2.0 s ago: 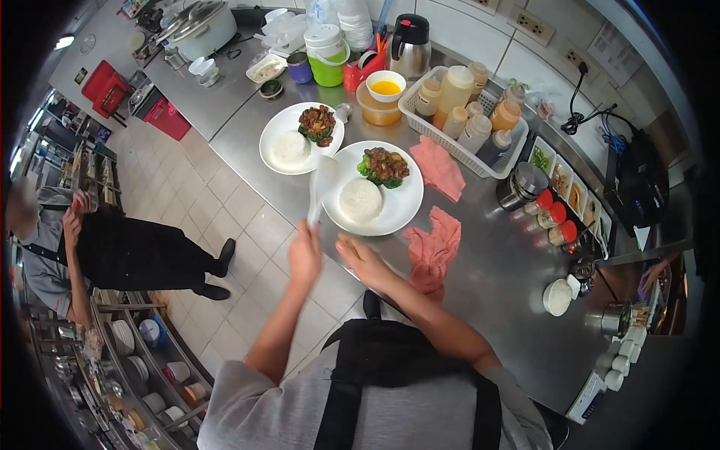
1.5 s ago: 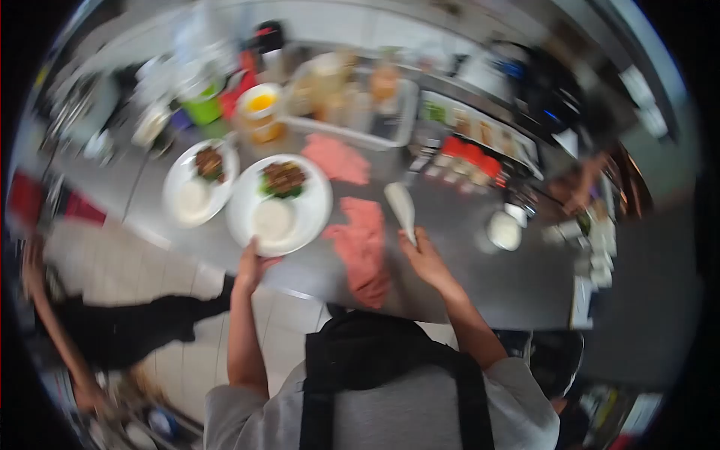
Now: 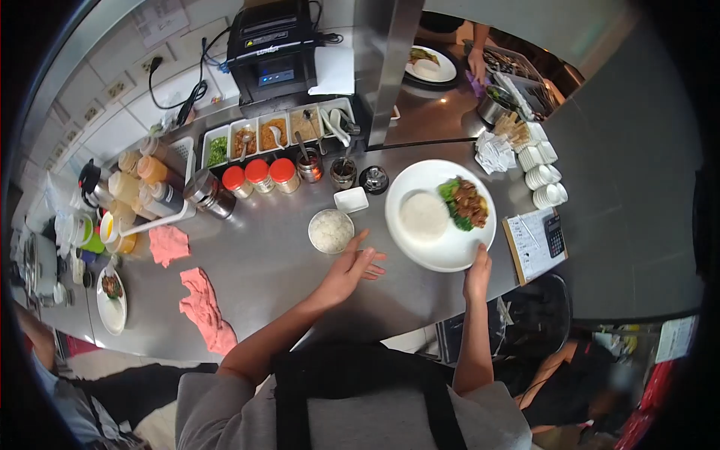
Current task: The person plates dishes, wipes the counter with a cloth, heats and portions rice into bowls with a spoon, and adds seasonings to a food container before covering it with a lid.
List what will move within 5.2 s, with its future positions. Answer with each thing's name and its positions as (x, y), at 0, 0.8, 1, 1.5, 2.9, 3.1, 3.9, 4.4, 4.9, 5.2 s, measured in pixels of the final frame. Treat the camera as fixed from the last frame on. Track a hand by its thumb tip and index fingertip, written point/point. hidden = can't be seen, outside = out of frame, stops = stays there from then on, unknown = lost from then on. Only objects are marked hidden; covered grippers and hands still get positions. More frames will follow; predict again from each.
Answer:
white plate with rice, meat and broccoli: (440, 215) (442, 120) (414, 125) (414, 125) (414, 125) (414, 125) hidden hidden hidden hidden
white plate with rice, dark meat and greens: (111, 299) (111, 299) (111, 299) (113, 301) (445, 169) (448, 140) (445, 116) stops
white paper order ticket: hidden hidden hidden hidden outside outside outside (284, 292) stops
left hand: (368, 248)/(369, 233) (133, 339)/(135, 335) (125, 334)/(131, 333) (126, 319)/(128, 312) (343, 285)/(344, 261) (265, 297)/(264, 280) outside (285, 310)/(281, 295) (283, 313)/(275, 300) (283, 313)/(275, 299)
right hand: (482, 244)/(470, 243) (459, 131)/(452, 134) (414, 149)/(414, 145) (198, 327)/(192, 300) (464, 205)/(460, 199) (458, 171)/(456, 164) (421, 176)/(417, 171) (312, 309)/(306, 301) (294, 313)/(283, 305) (317, 298)/(306, 288)

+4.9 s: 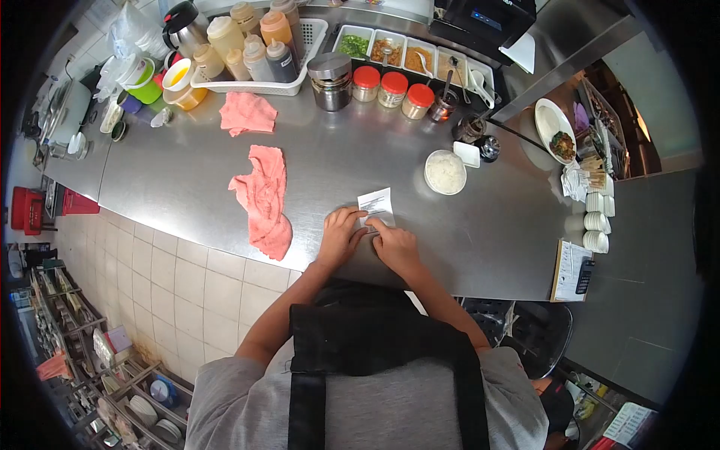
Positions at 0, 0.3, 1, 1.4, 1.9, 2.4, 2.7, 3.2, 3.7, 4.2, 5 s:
large pink cloth: (263, 200) (263, 200) (263, 200) (263, 200) (263, 200) (263, 200) (265, 198) (298, 229) (264, 203) (158, 209) (86, 193)
white paper order ticket: (376, 209) (375, 210) (375, 210) (374, 210) (375, 209) (381, 209) (625, 55) hidden hidden hidden hidden
left hand: (365, 231)/(365, 214) (364, 231)/(364, 213) (365, 235)/(363, 214) (365, 235)/(364, 214) (365, 235)/(363, 214) (368, 232)/(370, 212) (279, 197)/(269, 175) (301, 214)/(294, 208) (276, 212)/(270, 190) (136, 222)/(135, 202) (99, 262)/(103, 258)
right hand: (378, 235)/(372, 222) (402, 229)/(396, 215) (385, 240)/(378, 225) (377, 243)/(369, 229) (383, 243)/(377, 231) (399, 211)/(399, 205) (641, 81)/(640, 66) unknown

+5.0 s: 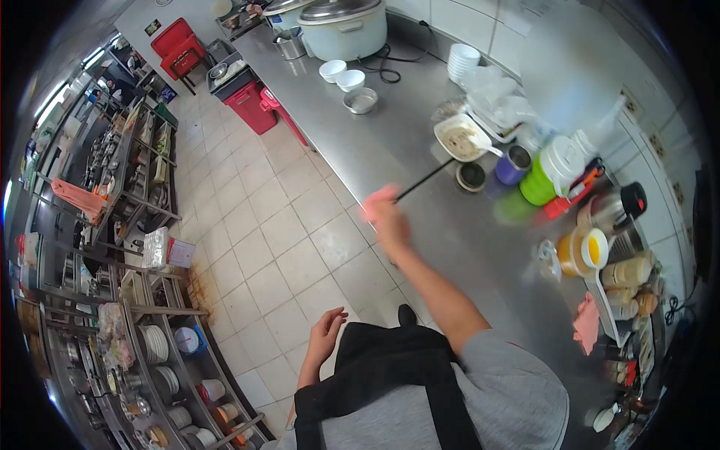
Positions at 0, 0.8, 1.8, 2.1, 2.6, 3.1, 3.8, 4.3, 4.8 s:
large pink cloth: (380, 204) (319, 119) (281, 90) (310, 91) (310, 91) (310, 91) (310, 91) (310, 91) (318, 88)
small white bowl: (351, 81) (351, 81) (351, 81) (351, 81) (369, 72) (362, 68) stops
short stack of small white bowls: (333, 72) (333, 72) (333, 72) (333, 72) (336, 71) (358, 71) stops
small round metal cup: (360, 101) (360, 101) (360, 101) (360, 101) (360, 101) (362, 104) (272, 28) (286, 40) (287, 42)
left hand: (339, 318)/(342, 309) (241, 158)/(244, 153) (277, 59)/(283, 59) (319, 68)/(327, 71) (323, 70)/(331, 72) (341, 71)/(350, 73) (263, 80)/(270, 79) (251, 70)/(257, 71) (265, 70)/(271, 72)
right hand: (377, 208)/(371, 214) (304, 122)/(319, 106) (278, 85)/(280, 79) (322, 84)/(329, 85) (373, 68)/(376, 72) (374, 97)/(385, 100) (276, 22)/(279, 18) (286, 31)/(291, 31) (310, 89)/(319, 82)

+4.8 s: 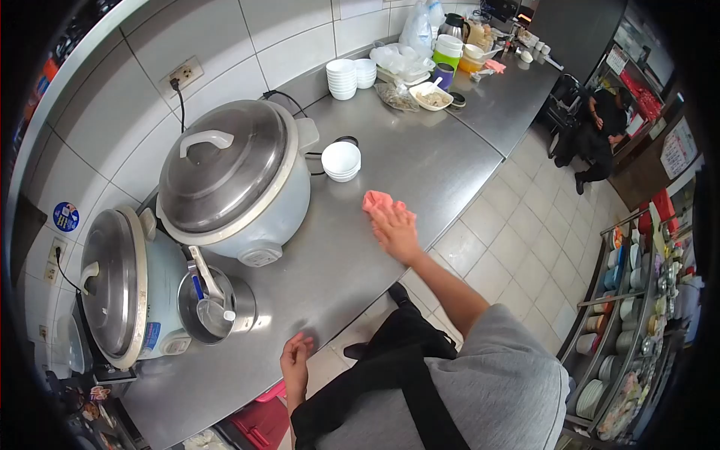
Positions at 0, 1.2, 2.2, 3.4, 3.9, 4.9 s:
large pink cloth: (385, 211) (462, 148) (343, 235) (248, 384) (275, 359) (210, 402)
left hand: (302, 343)/(302, 333) (391, 256)/(386, 247) (357, 317)/(349, 309) (240, 384)/(239, 380) (269, 377)/(252, 374) outside
right hand: (373, 234)/(370, 214) (460, 145)/(463, 139) (346, 248)/(329, 231) (328, 307)/(320, 302) (271, 356)/(260, 352) (224, 411)/(207, 409)

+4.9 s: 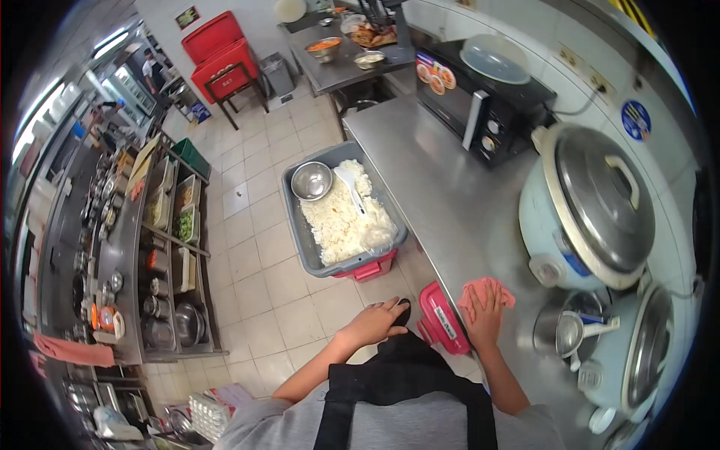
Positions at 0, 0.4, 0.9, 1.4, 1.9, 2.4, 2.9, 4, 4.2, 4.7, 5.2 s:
large pink cloth: (484, 298) (442, 218) (435, 196) (466, 231) (464, 230) (464, 230) (464, 235) (465, 133) (466, 148) (514, 99) (439, 130)
left hand: (405, 331)/(405, 304) (377, 279)/(375, 257) (394, 199)/(400, 183) (415, 213)/(418, 196) (415, 220)/(416, 199) (417, 221)/(415, 199) (416, 221)/(416, 199) (410, 223)/(415, 199) stops
right hand: (466, 308)/(472, 286) (444, 216)/(447, 206) (428, 204)/(434, 188) (467, 236)/(481, 221) (463, 232)/(477, 221) (464, 233)/(478, 222) (450, 225)/(467, 214) (460, 131)/(463, 118) (450, 153)/(455, 145) (518, 80)/(520, 82) (441, 114)/(440, 113)

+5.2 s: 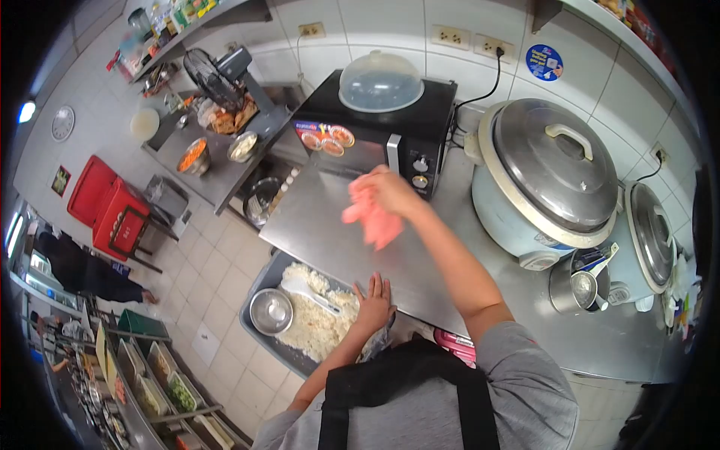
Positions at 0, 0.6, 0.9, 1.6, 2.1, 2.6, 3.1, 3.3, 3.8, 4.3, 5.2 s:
large pink cloth: (374, 211) (398, 254) (419, 240) (277, 230) (343, 231) (420, 260) stops
left hand: (394, 308)/(385, 280) (384, 291)/(380, 275) (432, 247)/(428, 230) (284, 226)/(275, 220) (355, 245)/(351, 230) (413, 317)/(403, 293) (410, 316)/(403, 301) (410, 318)/(403, 302) (409, 319)/(400, 297) (407, 315)/(401, 303) (411, 296)/(400, 288)
right hand: (366, 193)/(364, 191) (416, 249)/(418, 233) (445, 267)/(448, 252) (473, 302)/(473, 291) (448, 310)/(458, 293) (443, 329)/(455, 291) (445, 319)/(454, 288) (442, 326)/(454, 288) stops

